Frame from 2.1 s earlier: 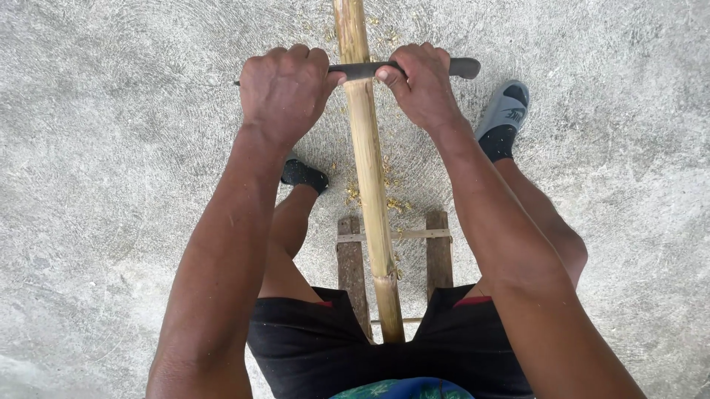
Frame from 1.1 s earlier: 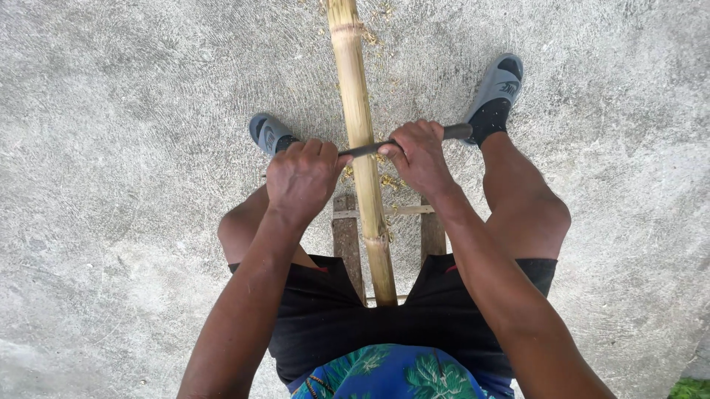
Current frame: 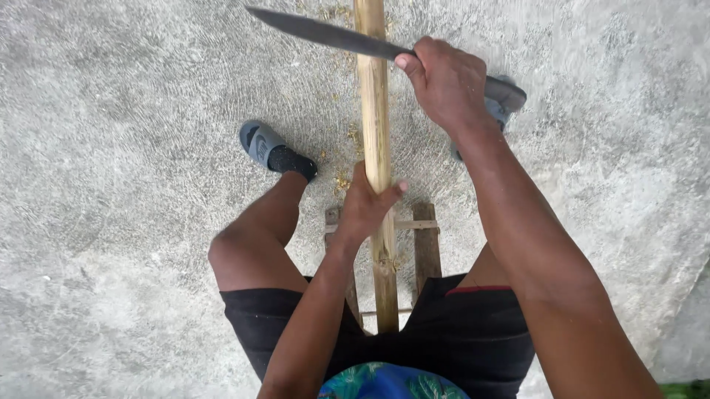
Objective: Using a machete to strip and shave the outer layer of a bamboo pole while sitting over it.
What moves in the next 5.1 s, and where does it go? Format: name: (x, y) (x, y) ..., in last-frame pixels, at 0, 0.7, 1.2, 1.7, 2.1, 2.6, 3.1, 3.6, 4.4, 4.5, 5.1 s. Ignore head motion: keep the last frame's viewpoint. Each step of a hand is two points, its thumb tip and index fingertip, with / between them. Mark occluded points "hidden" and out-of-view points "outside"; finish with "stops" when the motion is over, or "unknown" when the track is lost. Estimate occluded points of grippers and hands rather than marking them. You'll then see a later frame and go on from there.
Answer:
dark steel machete: (383, 49) (393, 97) (400, 207) (405, 150) (399, 65) (398, 58) (402, 79) (400, 123) (403, 117) (400, 112) (397, 150)
long bamboo pole: (375, 111) (367, 144) stops
left hand: (403, 181)/(384, 168) (360, 103)/(328, 102) (370, 211)/(345, 212) (369, 158)/(343, 156) (368, 72)/(335, 66) (360, 70)/(336, 48) (367, 82)/(339, 76) (367, 128)/(338, 124) (337, 106)/(325, 122) (332, 107)/(324, 123) (332, 137)/(321, 158)
right hand: (398, 68)/(420, 81) (400, 101)/(433, 108) (410, 211)/(441, 218) (411, 153)/(442, 161) (408, 68)/(440, 75) (412, 69)/(445, 73) (412, 82)/(438, 91) (410, 126)/(438, 135) (411, 119)/(419, 119) (407, 107)/(429, 125) (413, 149)/(417, 151)

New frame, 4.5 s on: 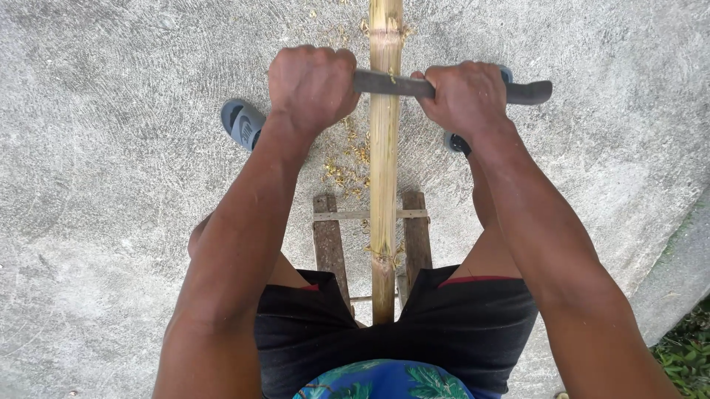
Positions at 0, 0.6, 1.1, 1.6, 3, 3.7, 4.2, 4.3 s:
dark steel machete: (408, 86) (404, 126) (407, 102) (420, 107) (407, 222) (395, 235) (386, 171) (385, 154)
left hand: (339, 77)/(330, 93) (339, 109)/(326, 131) (337, 79)/(327, 103) (353, 85)/(338, 113) (349, 211)/(342, 220) (336, 235)/(325, 240) (324, 166)/(309, 177) (322, 145)/(307, 160)
right hand: (414, 83)/(435, 103) (419, 127)/(422, 129) (420, 99)/(430, 108) (437, 108)/(438, 105) (414, 230)/(415, 217) (440, 222)/(467, 229) (441, 168)/(464, 167) (435, 146)/(466, 155)

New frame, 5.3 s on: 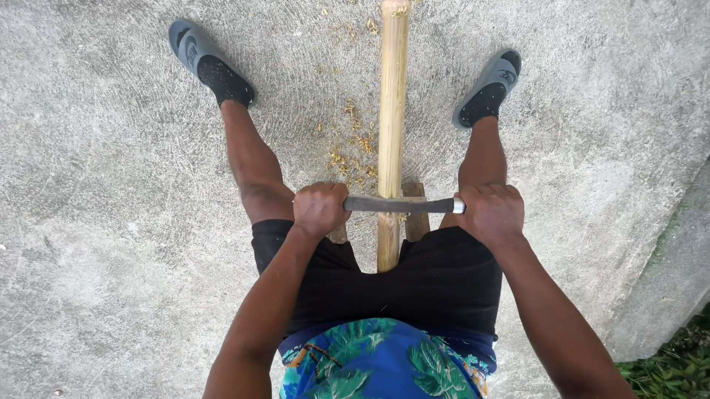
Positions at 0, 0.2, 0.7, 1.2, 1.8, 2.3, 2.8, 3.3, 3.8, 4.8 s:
dark steel machete: (402, 206) (405, 168) (402, 179) (400, 78) (405, 196) (407, 69) (395, 179) (397, 69) (392, 121) (388, 159)
left hand: (347, 192)/(338, 203) (348, 150)/(335, 164) (343, 169)/(333, 177) (337, 51)/(320, 81) (345, 185)/(339, 190) (328, 56)/(324, 75) (343, 155)/(322, 177) (319, 59)/(311, 76) (329, 93)/(311, 118) (327, 141)/(312, 163)
right hand: (456, 198)/(470, 206) (458, 162)/(474, 166) (458, 178)/(467, 180) (461, 73)/(480, 81) (458, 189)/(473, 192) (481, 54)/(501, 71) (454, 168)/(466, 174) (462, 60)/(478, 77) (454, 118)/(466, 126) (444, 132)/(454, 151)

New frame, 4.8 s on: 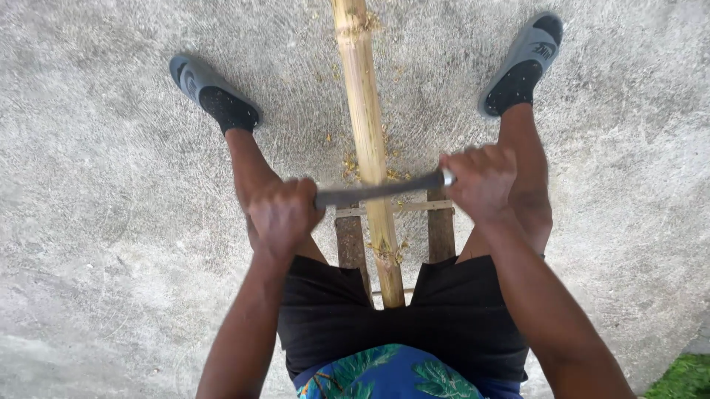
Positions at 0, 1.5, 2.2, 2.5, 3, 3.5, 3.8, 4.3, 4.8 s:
dark steel machete: (382, 191) (396, 188) (387, 160) (390, 134) (377, 43) outside (380, 84) hidden hidden
left hand: (317, 181)/(304, 205) (326, 193)/(317, 198) (313, 138)/(303, 168) (312, 114)/(298, 145) outside outside (290, 74)/(283, 95) outside unknown
right hand: (443, 153)/(457, 172) (469, 157)/(473, 168) (455, 118)/(466, 136) (473, 91)/(482, 119) unknown

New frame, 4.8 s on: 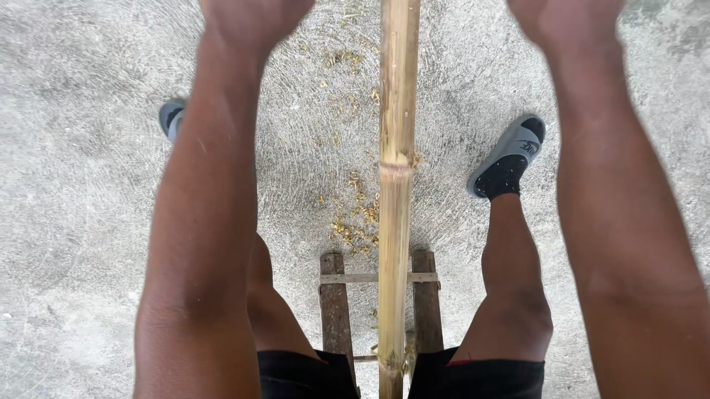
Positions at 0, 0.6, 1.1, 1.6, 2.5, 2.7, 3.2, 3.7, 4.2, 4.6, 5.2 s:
dark steel machete: hidden (398, 227) (399, 253) (397, 162) (400, 39) (409, 224) (418, 93) (415, 191) (413, 274) (421, 262) (426, 109)
right hand: (521, 21)/(523, 39) (465, 203)/(471, 219) (459, 225)/(466, 235) (466, 151)/(471, 167) (502, 47)/(504, 66) (479, 191)/(489, 215) (513, 87)/(516, 117) unknown

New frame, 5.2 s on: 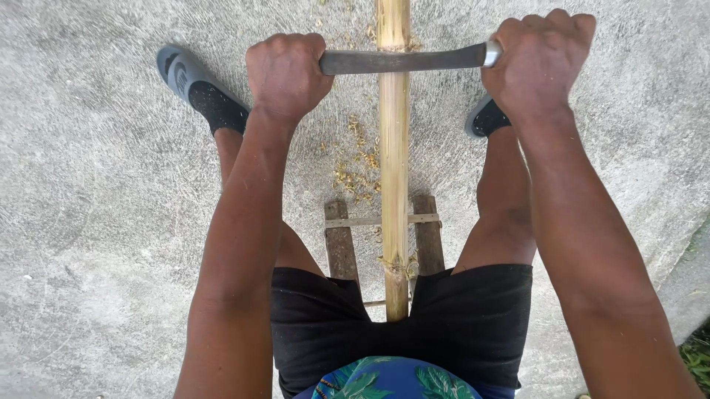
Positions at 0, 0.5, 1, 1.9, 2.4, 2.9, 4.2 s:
dark steel machete: (409, 61) (407, 229) (406, 192) (412, 207) (402, 246) (399, 197) (407, 248)
long bamboo pole: (394, 129) (394, 129) (394, 129) (411, 154) (406, 159) stops
left hand: (324, 45)/(312, 73) (346, 222)/(340, 229) (344, 183)/(337, 193) (418, 257)/(400, 235) (360, 251)/(344, 239) (343, 196)/(333, 205) (355, 236)/(345, 245)
right hand: (508, 54)/(503, 63) (460, 215)/(468, 218) (466, 189)/(470, 192) (465, 211)/(476, 219) (454, 230)/(463, 235) (456, 188)/(464, 192) (458, 233)/(464, 233)

